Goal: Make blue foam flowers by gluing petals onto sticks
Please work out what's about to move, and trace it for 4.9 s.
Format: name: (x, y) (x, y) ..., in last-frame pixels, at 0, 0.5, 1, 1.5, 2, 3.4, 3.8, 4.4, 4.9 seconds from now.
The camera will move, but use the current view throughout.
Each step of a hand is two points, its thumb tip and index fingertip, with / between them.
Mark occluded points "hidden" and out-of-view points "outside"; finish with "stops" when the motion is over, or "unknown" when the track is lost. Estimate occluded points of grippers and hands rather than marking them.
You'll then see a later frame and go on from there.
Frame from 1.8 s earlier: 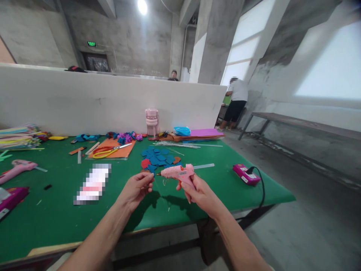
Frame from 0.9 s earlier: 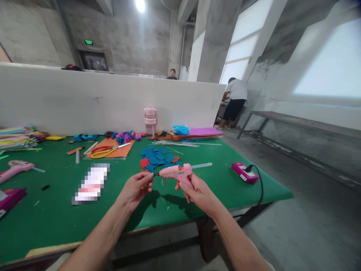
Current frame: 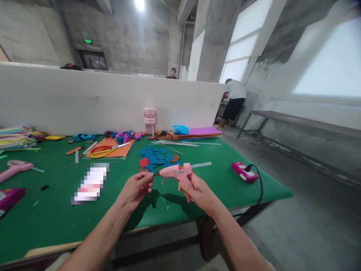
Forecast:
pink hot glue gun: (178, 173) (178, 173) (179, 172) (178, 173) (199, 165) (211, 174) stops
right hand: (180, 182)/(179, 182) (180, 182)/(179, 180) (181, 181)/(180, 180) (181, 181)/(179, 180) (200, 172)/(198, 171) (159, 180)/(160, 176) (158, 181)/(158, 178) (158, 180)/(158, 177) (156, 183)/(157, 185)

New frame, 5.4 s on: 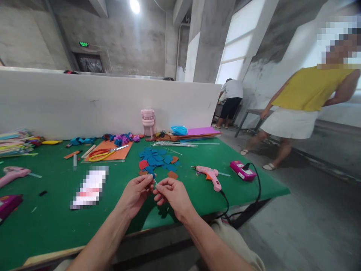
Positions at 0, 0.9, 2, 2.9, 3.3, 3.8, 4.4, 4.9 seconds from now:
right hand: (156, 185)/(158, 188) (155, 188)/(154, 190) (157, 185)/(156, 189) (155, 187)/(152, 193) (158, 183)/(154, 190) (160, 182)/(157, 189) (160, 184)/(158, 189) (157, 188)/(156, 192)

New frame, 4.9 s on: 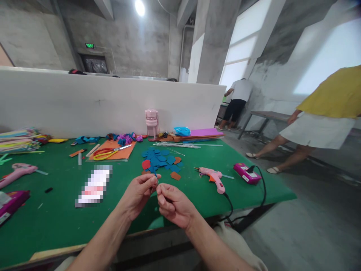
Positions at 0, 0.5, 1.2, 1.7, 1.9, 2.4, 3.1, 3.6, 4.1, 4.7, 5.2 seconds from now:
thin stick with rolled blue foam tip: (158, 181) (158, 181) (166, 175) (162, 178) (161, 178) (157, 179) (164, 175) (161, 176) (160, 177) (164, 179) (160, 177)
left hand: (157, 178)/(158, 181) (157, 176)/(158, 183) (154, 173)/(153, 184) (157, 181)/(153, 181) (154, 176)/(153, 181) (158, 178)/(157, 181) (153, 175)/(150, 187) (158, 178)/(159, 175) (163, 181)/(162, 184) (166, 185)/(166, 187) (163, 181)/(161, 184)
right hand: (161, 188)/(160, 192) (161, 188)/(159, 193) (168, 178)/(164, 186) (164, 181)/(160, 189) (162, 181)/(159, 190) (161, 184)/(157, 190) (165, 178)/(160, 184) (164, 181)/(159, 186) (170, 178)/(165, 178) (168, 181)/(164, 182) (169, 185)/(166, 186)

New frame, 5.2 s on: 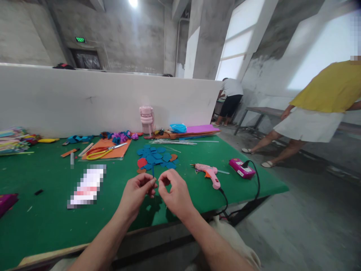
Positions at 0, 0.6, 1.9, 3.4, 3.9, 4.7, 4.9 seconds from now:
thin stick with rolled blue foam tip: (153, 175) (155, 174) (165, 176) (167, 176) (155, 177) stops
left hand: (157, 180)/(155, 182) (157, 178)/(156, 180) (166, 188)/(163, 189) (164, 186)/(167, 186) (156, 179)/(156, 180) (151, 182)/(146, 164) (156, 183)/(145, 160)
right hand: (163, 183)/(159, 184) (163, 178)/(162, 171) (163, 176)/(163, 177) (165, 177)/(162, 180) (167, 174)/(171, 176) (157, 189)/(153, 190) (170, 173)/(168, 167)

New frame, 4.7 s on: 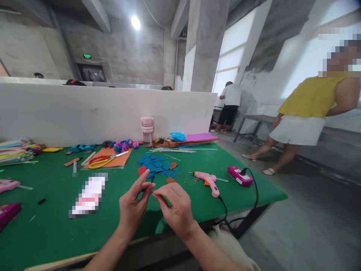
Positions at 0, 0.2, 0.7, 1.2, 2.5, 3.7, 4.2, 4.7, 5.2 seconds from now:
thin stick with rolled blue foam tip: (152, 184) (154, 183) (171, 195) (144, 173) (123, 169) (131, 181) (123, 167) (132, 177) (134, 177)
left hand: (152, 189)/(147, 172) (157, 189)/(147, 168) (174, 208)/(166, 179) (148, 180)/(148, 180) (125, 176)/(126, 177) (132, 189)/(133, 190) (125, 173)/(125, 174) (135, 182)/(135, 185) (136, 182)/(136, 184)
right hand: (158, 196)/(154, 197) (170, 180)/(169, 174) (162, 187)/(161, 192) (190, 173)/(188, 172) (155, 220)/(155, 191) (120, 257)/(115, 219) (162, 186)/(156, 178) (154, 170)/(150, 168) (174, 163)/(170, 164)

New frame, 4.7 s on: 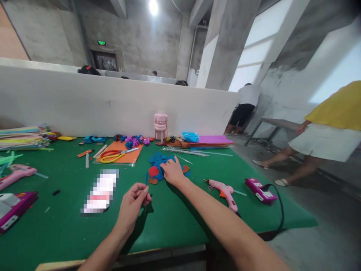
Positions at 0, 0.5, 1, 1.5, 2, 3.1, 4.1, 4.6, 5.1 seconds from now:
thin stick with rolled blue foam tip: (147, 181) (148, 182) (171, 194) (162, 187) (171, 187) (146, 175) (152, 176) (164, 176) (169, 179)
blue foam petal: hidden (190, 169) (169, 218) (172, 198) (178, 185) (175, 194) stops
left hand: (150, 188)/(149, 191) (151, 188)/(150, 190) (175, 206)/(169, 208) (171, 195)/(166, 198) (170, 195)/(174, 201) (147, 182)/(152, 183) (153, 183)/(155, 184) (161, 178)/(161, 179) (171, 190)/(170, 191)
right hand: (166, 172)/(162, 170) (191, 170)/(186, 170) (176, 212)/(173, 213) (172, 200)/(173, 199) (178, 187)/(178, 190) (175, 179)/(174, 180) (178, 184)/(177, 187) (182, 185)/(181, 190) (174, 186)/(175, 188)

